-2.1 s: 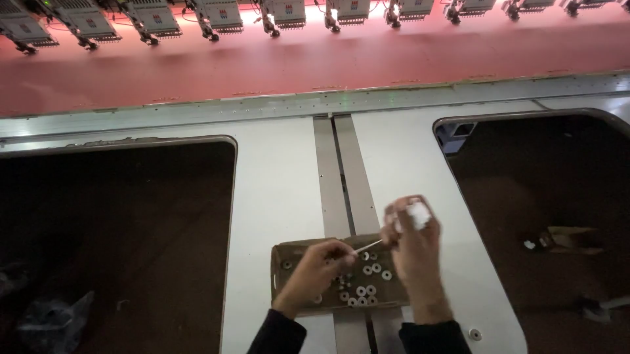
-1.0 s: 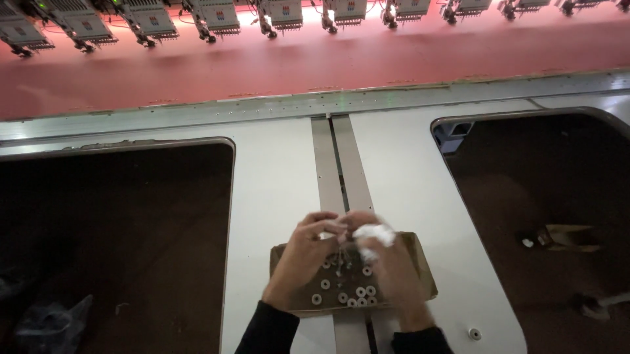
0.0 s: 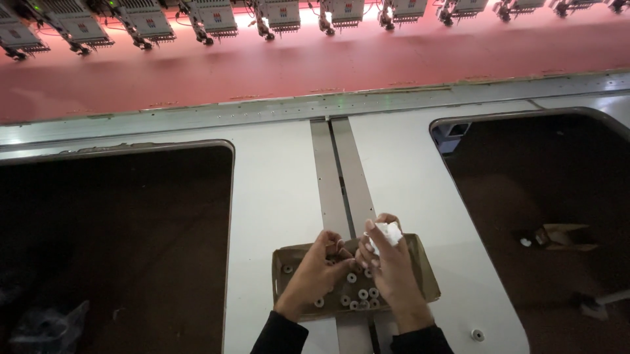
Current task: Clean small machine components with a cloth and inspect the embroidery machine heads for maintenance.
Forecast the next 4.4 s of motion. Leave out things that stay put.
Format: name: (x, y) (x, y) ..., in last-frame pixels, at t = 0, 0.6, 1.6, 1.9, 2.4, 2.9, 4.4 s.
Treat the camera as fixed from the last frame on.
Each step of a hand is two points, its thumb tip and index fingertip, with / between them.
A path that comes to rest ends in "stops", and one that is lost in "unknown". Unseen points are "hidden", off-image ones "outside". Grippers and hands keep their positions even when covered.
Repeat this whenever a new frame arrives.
white wad of thread: (387, 236) (358, 253) (371, 253) (370, 251) (396, 242) (380, 244) (374, 245)
left hand: (353, 257)/(345, 246) (337, 232)/(330, 225) (346, 245)/(349, 241) (297, 218)/(304, 223) (347, 263)/(346, 266) (341, 244)/(341, 243) (336, 260)/(337, 238)
right hand: (366, 226)/(375, 227) (347, 241)/(326, 231) (358, 239)/(341, 229) (356, 237)/(349, 251) (391, 222)/(379, 234) (376, 223)/(362, 214) (365, 225)/(356, 238)

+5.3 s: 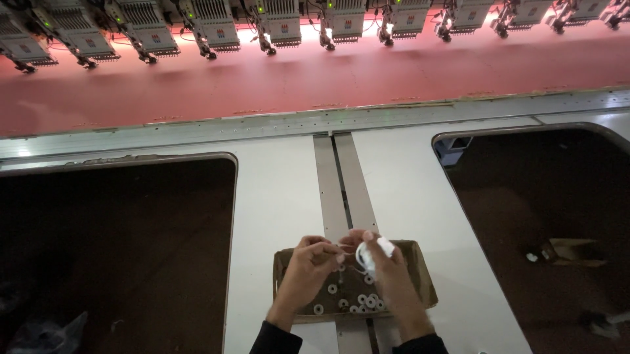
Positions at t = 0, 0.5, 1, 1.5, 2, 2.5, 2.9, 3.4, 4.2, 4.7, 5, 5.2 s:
white wad of thread: (374, 253) (368, 257) (357, 243) (384, 240) (370, 256) (378, 244) (385, 248) (363, 264) (387, 262) (403, 263) (414, 258) (413, 251)
left hand: (343, 257)/(344, 255) (342, 254)/(344, 253) (352, 255)/(352, 240) (369, 282)/(372, 273) (349, 240)/(353, 245) (365, 282)/(374, 273) (355, 257)/(358, 256) (350, 255)/(353, 255) (370, 256)/(371, 258) (381, 257)/(382, 259) (397, 252)/(393, 259) (392, 250)/(393, 253)
right hand: (365, 237)/(343, 239) (373, 228)/(347, 245) (352, 238)/(335, 238) (367, 239)/(370, 241) (353, 250)/(343, 257) (381, 230)/(367, 236) (377, 237)/(355, 239) (347, 255)/(334, 258) (371, 255)/(365, 261) (389, 257)/(383, 259) unknown

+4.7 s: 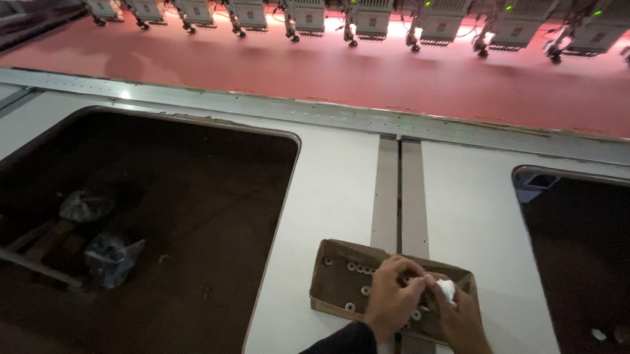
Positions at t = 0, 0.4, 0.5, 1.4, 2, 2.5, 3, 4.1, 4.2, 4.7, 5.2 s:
white wad of thread: (444, 290) (458, 288) (459, 281) (468, 275) (428, 275) (418, 277) (422, 274) (421, 273) (444, 273) (411, 280) (376, 289)
left hand: (423, 276)/(424, 279) (441, 277)/(435, 283) (435, 273)/(436, 276) (412, 270)/(413, 273) (392, 268)/(399, 249) (391, 250)/(393, 246) (376, 241)/(378, 239) (400, 307)/(412, 287) (400, 299)/(405, 296) (379, 249)/(380, 250) (365, 261)/(371, 235)

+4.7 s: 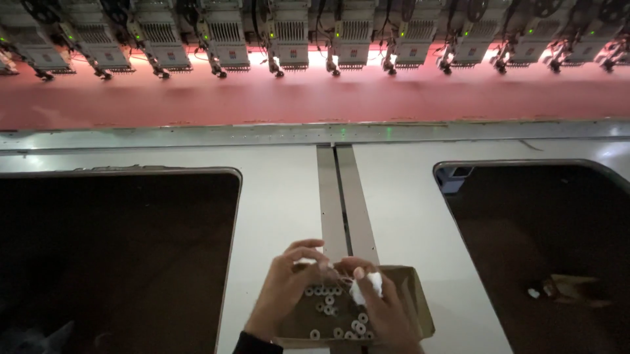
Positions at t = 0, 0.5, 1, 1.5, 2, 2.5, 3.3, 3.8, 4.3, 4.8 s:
white wad of thread: (366, 287) (339, 305) hidden hidden hidden hidden hidden hidden hidden hidden
left hand: (331, 263)/(332, 265) (322, 279)/(324, 252) (221, 256)/(210, 230) (132, 228)/(133, 209) (137, 152)/(138, 144) (177, 107)/(178, 103) (219, 86)/(223, 87) (227, 85)/(222, 84) (232, 89)/(229, 86) (219, 111)/(210, 112)
right hand: (355, 265)/(339, 264) (335, 293)/(341, 267) (292, 250)/(309, 218) (214, 227)/(233, 199) (187, 160)/(201, 142) (205, 110)/(212, 97) (219, 105)/(222, 100) (217, 102)/(220, 99) (217, 100)/(219, 97) (230, 91)/(231, 91)

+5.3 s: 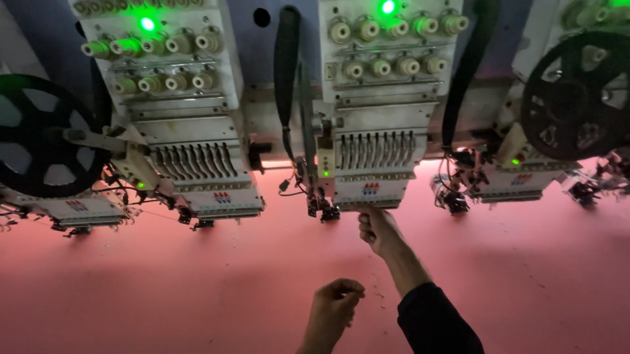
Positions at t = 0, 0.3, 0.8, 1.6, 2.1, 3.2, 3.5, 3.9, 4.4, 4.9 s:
left hand: (354, 297)/(364, 296) (346, 283)/(351, 282) (287, 247)/(289, 247) (338, 215)/(339, 212) (333, 223)/(337, 226) (354, 288)/(362, 289) (348, 273)/(354, 268) (324, 267)/(331, 262) (252, 328)/(253, 316) outside
right hand: (356, 208)/(361, 210) (351, 228)/(351, 215) (330, 318)/(330, 341) (352, 264)/(360, 257) (357, 265)/(363, 260) (360, 238)/(351, 236) (351, 218)/(350, 215) (334, 246)/(334, 234) (272, 316)/(277, 325) (351, 345)/(347, 351)

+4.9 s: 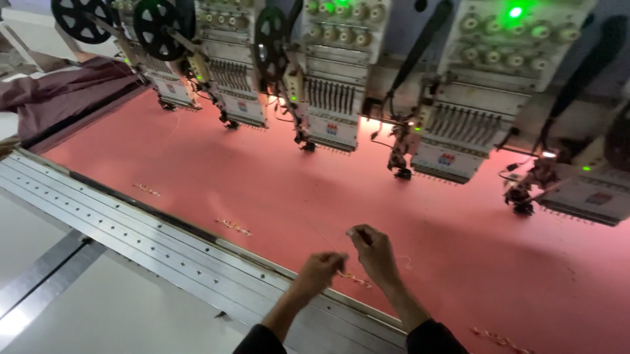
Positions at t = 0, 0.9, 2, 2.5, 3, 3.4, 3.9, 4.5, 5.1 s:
thin loose thread strand: (177, 126) (177, 126) (177, 126) (223, 133) (265, 139) (268, 141) (259, 137) (231, 175) (224, 139)
left hand: (341, 255)/(342, 272) (373, 178)/(375, 173) (385, 161)/(390, 159) (270, 180)/(271, 181) (264, 174)/(255, 179) (268, 177)/(263, 184) (274, 178)/(268, 183) (233, 178)/(239, 188) (226, 176)/(232, 172)
right hand: (349, 232)/(346, 238) (351, 249)/(359, 222) (346, 247)/(360, 215) (308, 251)/(317, 219) (314, 237)/(319, 209) (290, 222)/(295, 195) (280, 213)/(286, 188) (278, 214)/(283, 189) (266, 216)/(263, 222)

